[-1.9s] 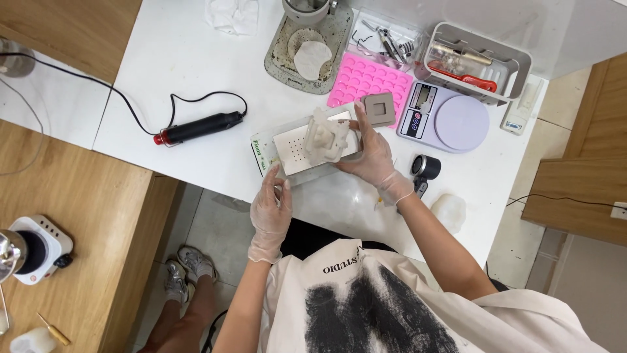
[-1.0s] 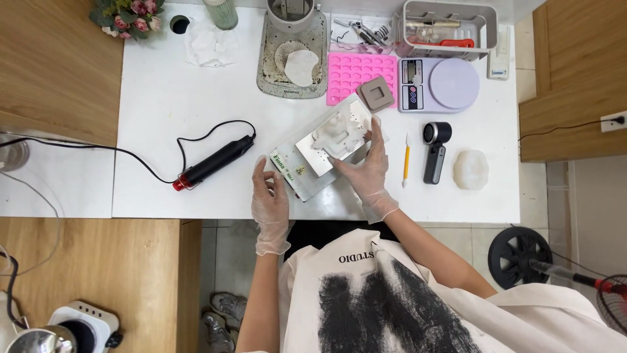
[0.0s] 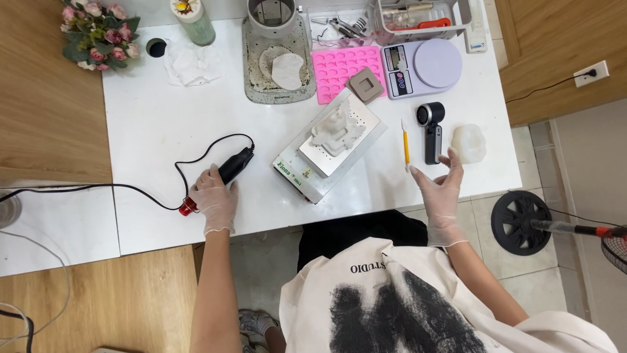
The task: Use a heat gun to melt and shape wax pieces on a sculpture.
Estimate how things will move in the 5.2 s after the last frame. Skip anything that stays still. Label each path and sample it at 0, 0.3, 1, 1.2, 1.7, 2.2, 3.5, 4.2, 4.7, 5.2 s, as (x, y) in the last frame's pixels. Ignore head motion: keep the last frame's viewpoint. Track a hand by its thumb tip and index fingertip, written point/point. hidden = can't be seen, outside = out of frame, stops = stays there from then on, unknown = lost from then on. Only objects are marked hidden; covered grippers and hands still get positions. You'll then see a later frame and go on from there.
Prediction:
black heat gun with red nozzle: (219, 179) (228, 183) (236, 194) (265, 197) (297, 208) (449, 160) (297, 21) (302, 24) (309, 8) outside
left hand: (236, 183)/(213, 165) (240, 184)/(221, 170) (182, 200)/(179, 202) (198, 216)/(192, 215) (207, 262)/(216, 228) (352, 248)/(316, 219) (311, 129)/(286, 119) (304, 127)/(294, 115) (315, 121)/(292, 106) (327, 108)/(311, 102)
right hand: (411, 172)/(450, 151) (412, 168)/(433, 151) (382, 177)/(384, 175) (399, 158)/(396, 155) (400, 85)/(405, 66) (389, 80)/(396, 76) (350, 140)/(371, 139) (343, 142)/(363, 142) (344, 142)/(362, 143) (360, 149)/(375, 150)

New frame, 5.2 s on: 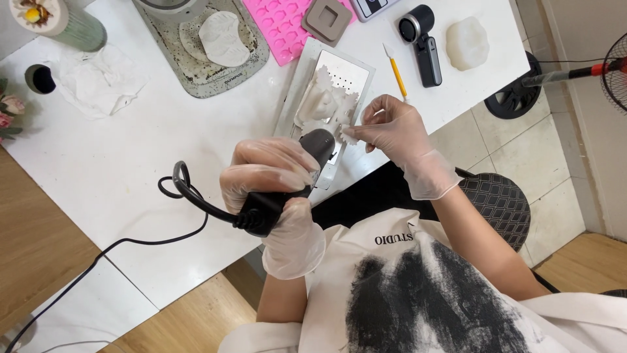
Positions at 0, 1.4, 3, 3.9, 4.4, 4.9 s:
black heat gun with red nozzle: (287, 180) (327, 173) hidden hidden (274, 176) (215, 198)
small white wax piece: (347, 134) (349, 144) (322, 138) (322, 139) (323, 138) (329, 135)
left hand: (311, 206)/(280, 176) (339, 241)/(363, 238) unknown
right hand: (348, 131)/(367, 124) (355, 141)/(355, 138) (328, 134)/(355, 119) (321, 140)/(347, 119) (321, 137)/(345, 118) (331, 134)/(354, 118)

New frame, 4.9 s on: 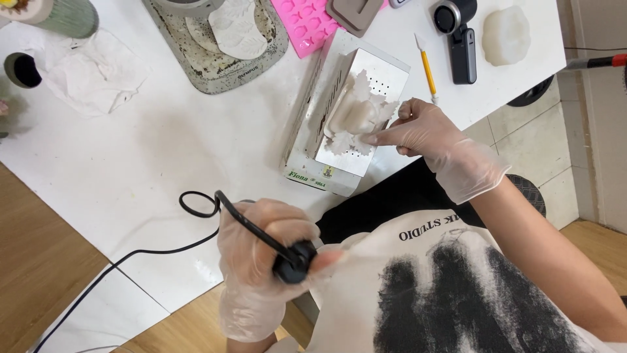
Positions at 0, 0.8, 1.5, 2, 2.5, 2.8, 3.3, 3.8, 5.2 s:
black heat gun with red nozzle: (284, 250) (211, 180) (213, 176) (207, 165) stops
small white wax piece: (365, 140) (381, 144) (378, 141) (381, 141) (411, 121) (418, 105) (428, 81) (419, 17) (404, 28)
left hand: (345, 240)/(304, 234) (264, 141)/(239, 141) (268, 151)/(233, 132) (310, 177)/(275, 171) (359, 130)/(296, 104) (360, 135)/(299, 107) (365, 139)/(297, 111) (366, 140)/(297, 114) (365, 143)/(301, 118)
right hand: (370, 141)/(392, 121) (385, 146)/(395, 121) (382, 144)/(386, 127) (392, 138)/(390, 135) (423, 120)/(420, 116) (431, 100)/(431, 96) (440, 73)/(442, 71) (429, 11)/(432, 9) (400, 185)/(406, 166)

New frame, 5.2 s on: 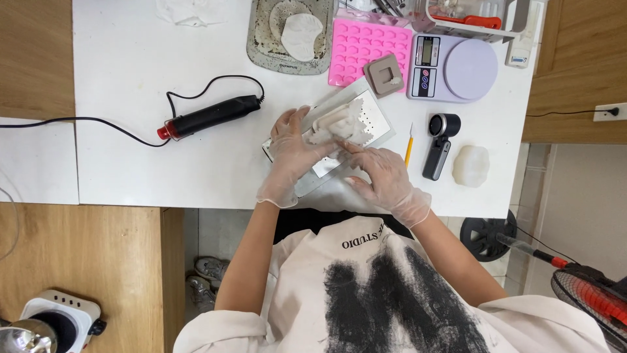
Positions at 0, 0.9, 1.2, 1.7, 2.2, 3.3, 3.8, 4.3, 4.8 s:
black heat gun with red nozzle: (211, 117) (211, 117) (211, 117) (211, 117) (211, 117) (211, 117) (211, 117) (211, 117) (219, 103)
left hand: (338, 149)/(305, 109) (335, 145)/(304, 102) (337, 147)/(307, 105) (338, 147)/(308, 106) (339, 147)/(308, 105) (256, 140)/(235, 121) (253, 144)/(232, 127) (243, 135)/(220, 115) (229, 112)/(212, 93)
right hand: (346, 180)/(357, 167) (347, 180)/(360, 170) (348, 181)/(362, 176) (350, 180)/(366, 175) (354, 181)/(368, 176) (339, 178)/(351, 166) (337, 180)/(352, 161) (340, 184)/(354, 164) (344, 195)/(354, 181)

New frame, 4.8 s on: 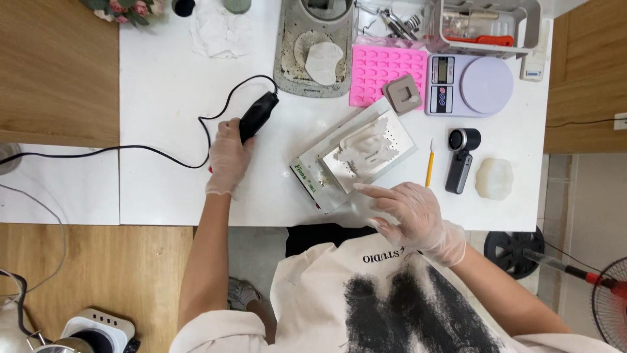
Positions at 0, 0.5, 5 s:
black heat gun with red nozzle: (242, 130) (411, 166) hidden
left hand: (252, 139)/(237, 122) (390, 181)/(356, 146) unknown
right hand: (368, 219)/(378, 206) (373, 187)/(394, 121) unknown

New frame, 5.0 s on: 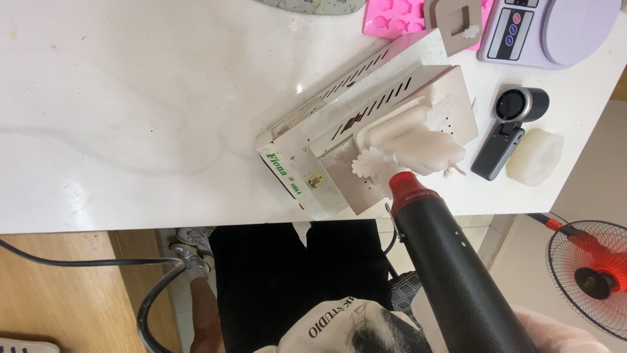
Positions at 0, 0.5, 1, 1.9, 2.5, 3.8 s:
black heat gun with red nozzle: hidden hidden outside outside outside (189, 155)

